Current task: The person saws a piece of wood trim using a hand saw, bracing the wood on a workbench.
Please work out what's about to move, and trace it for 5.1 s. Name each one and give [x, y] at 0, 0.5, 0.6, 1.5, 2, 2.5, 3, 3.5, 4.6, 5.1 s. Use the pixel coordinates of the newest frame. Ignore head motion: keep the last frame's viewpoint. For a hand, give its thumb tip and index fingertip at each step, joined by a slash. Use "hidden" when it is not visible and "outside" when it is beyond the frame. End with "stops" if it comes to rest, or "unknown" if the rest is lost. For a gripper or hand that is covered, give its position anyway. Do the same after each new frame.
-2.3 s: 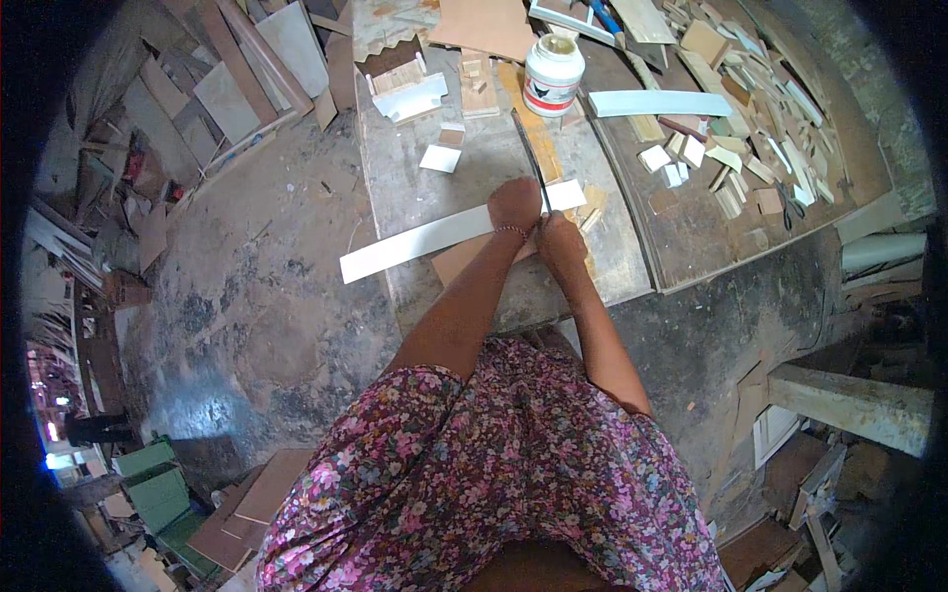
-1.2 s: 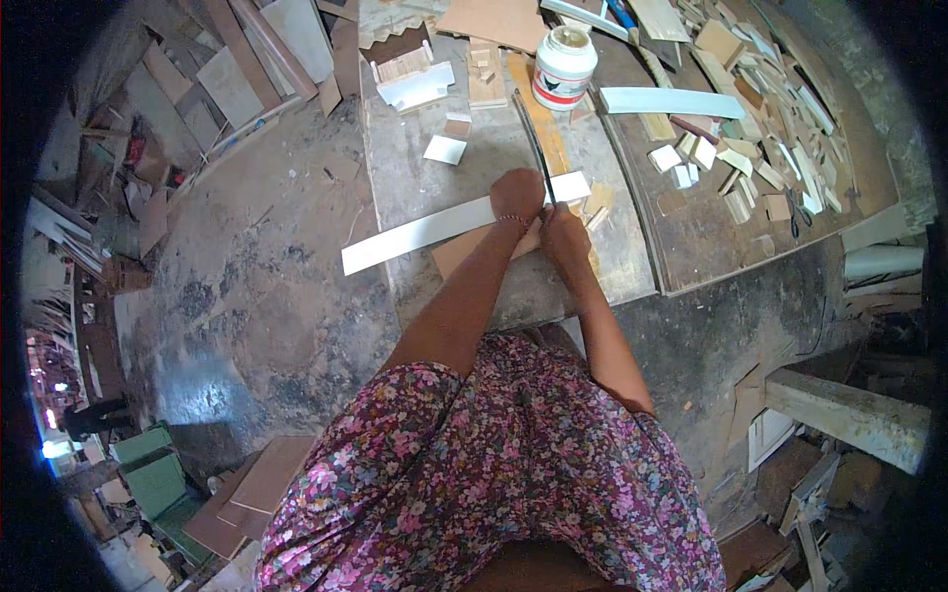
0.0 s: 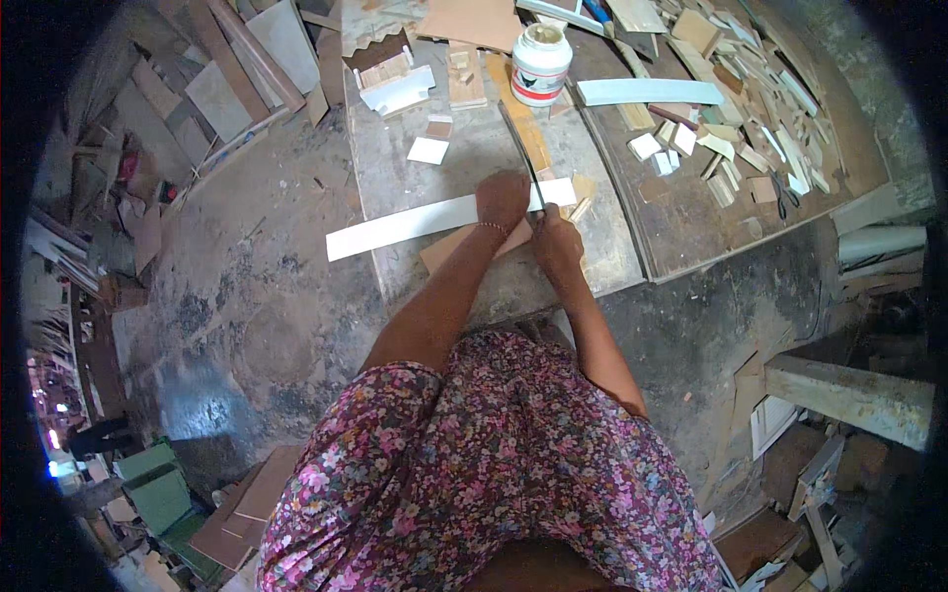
hand saw: [526, 155] [530, 161] [528, 161] [522, 168] [530, 170] [526, 173] [528, 165] [520, 174] stops
long white wood trim strip: [450, 213] [450, 216] [446, 217] [446, 223] [448, 222] [446, 223] [447, 219] [442, 227] [442, 234] [445, 225]
left hand: [523, 178]/[515, 189] [525, 191]/[515, 195] [522, 189]/[513, 194] [522, 187]/[514, 192] [521, 188]/[513, 192] [522, 190]/[513, 192] [525, 194]/[516, 198] [517, 190]/[509, 195] [511, 186]/[507, 192] [522, 201]/[516, 200]
right hand: [539, 216]/[549, 218] [537, 227]/[549, 230] [537, 230]/[548, 230] [537, 234]/[544, 238] [541, 236]/[548, 235] [540, 242]/[547, 239] [536, 229]/[545, 229] [534, 238]/[542, 239] [532, 232]/[542, 230] [530, 222]/[536, 226]

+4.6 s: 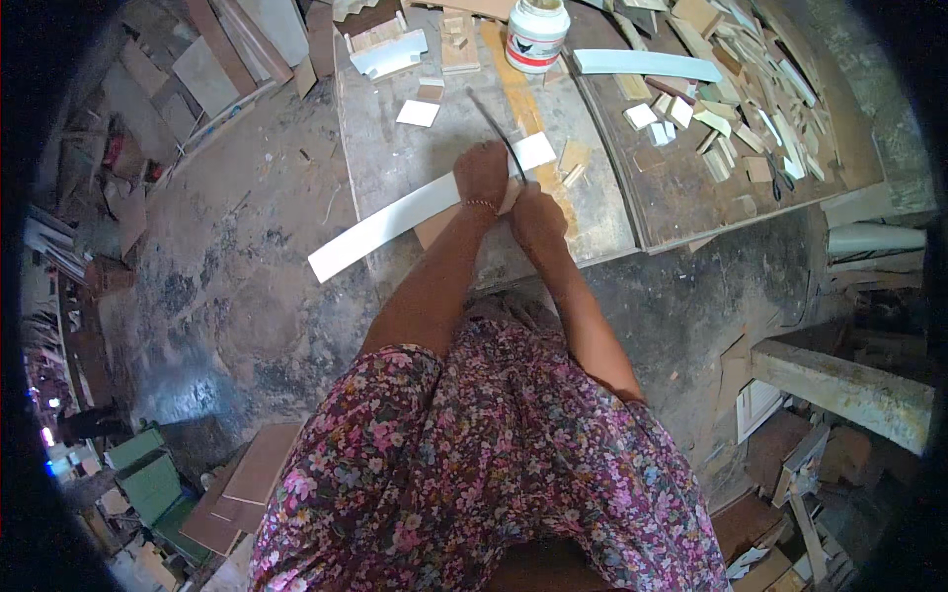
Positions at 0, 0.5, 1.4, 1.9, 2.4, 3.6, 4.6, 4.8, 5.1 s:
hand saw: [502, 138] [509, 134] [497, 126] [509, 127] [510, 119] stops
long white wood trim strip: [428, 200] [431, 190] [432, 219] [428, 194] stops
left hand: [500, 152]/[495, 159] [511, 166]/[504, 166] [515, 184]/[495, 168] [512, 189]/[500, 168] [509, 168]/[501, 162] [505, 153]/[500, 162] stops

